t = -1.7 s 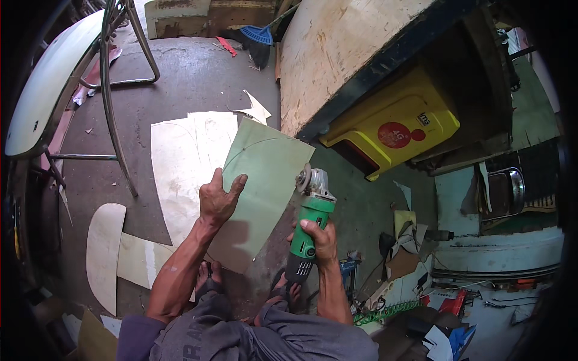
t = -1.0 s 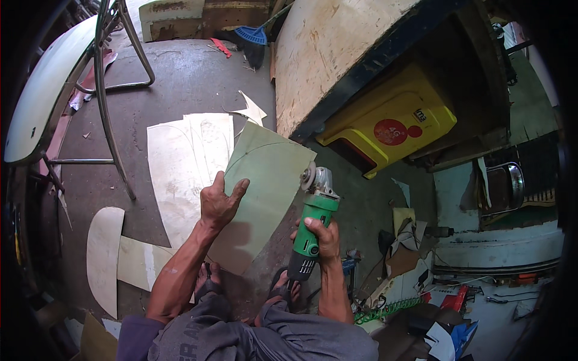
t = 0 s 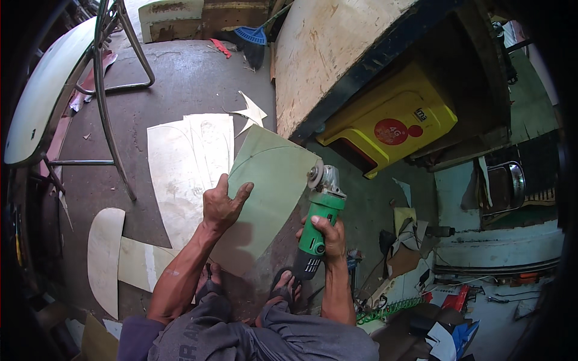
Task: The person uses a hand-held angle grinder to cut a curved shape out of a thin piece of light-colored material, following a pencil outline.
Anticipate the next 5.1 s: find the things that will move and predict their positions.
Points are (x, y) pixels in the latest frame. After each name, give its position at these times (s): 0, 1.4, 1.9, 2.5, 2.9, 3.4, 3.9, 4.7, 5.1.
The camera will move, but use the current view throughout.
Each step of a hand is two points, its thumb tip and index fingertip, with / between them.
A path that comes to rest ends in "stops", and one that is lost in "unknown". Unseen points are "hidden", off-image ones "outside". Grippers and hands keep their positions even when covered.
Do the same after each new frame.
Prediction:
green angle grinder: (319, 221) (321, 222) (311, 228) (282, 248) (286, 254) (295, 260) (300, 258) (305, 258) (289, 264)
thin plywood sheet with pencil curves: (261, 196) (261, 197) (257, 194) (238, 189) (208, 167) (199, 203) (200, 180) (210, 196) (204, 191)
left hand: (248, 185)/(232, 186) (250, 185)/(231, 187) (246, 180)/(226, 185) (223, 168)/(207, 175) (233, 136)/(217, 132) (214, 236)/(222, 240) (197, 200)/(207, 205) (220, 212)/(222, 207) (216, 204)/(219, 201)
right hand: (316, 218)/(310, 214) (321, 218)/(313, 214) (307, 224)/(300, 225) (273, 245)/(271, 245) (283, 247)/(279, 250) (293, 249)/(288, 251) (301, 250)/(295, 250) (313, 257)/(293, 248) (286, 259)/(280, 258)

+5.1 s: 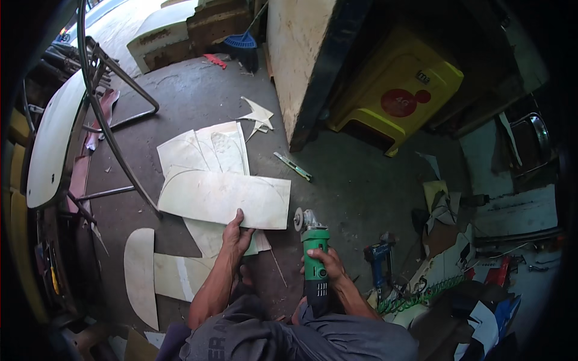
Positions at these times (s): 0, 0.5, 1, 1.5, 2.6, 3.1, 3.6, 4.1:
right hand: (311, 252)/(306, 252) (301, 257)/(299, 260) stops

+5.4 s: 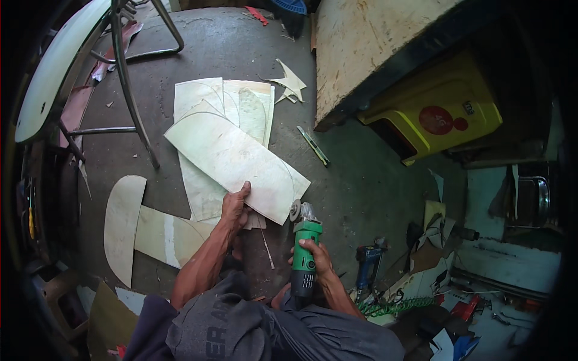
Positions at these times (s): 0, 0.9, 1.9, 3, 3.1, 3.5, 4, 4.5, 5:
thin plywood sheet with pencil curves: (238, 163) (240, 164) (242, 163) (245, 164) (247, 164) (250, 163) (253, 163) (256, 163) (260, 162)

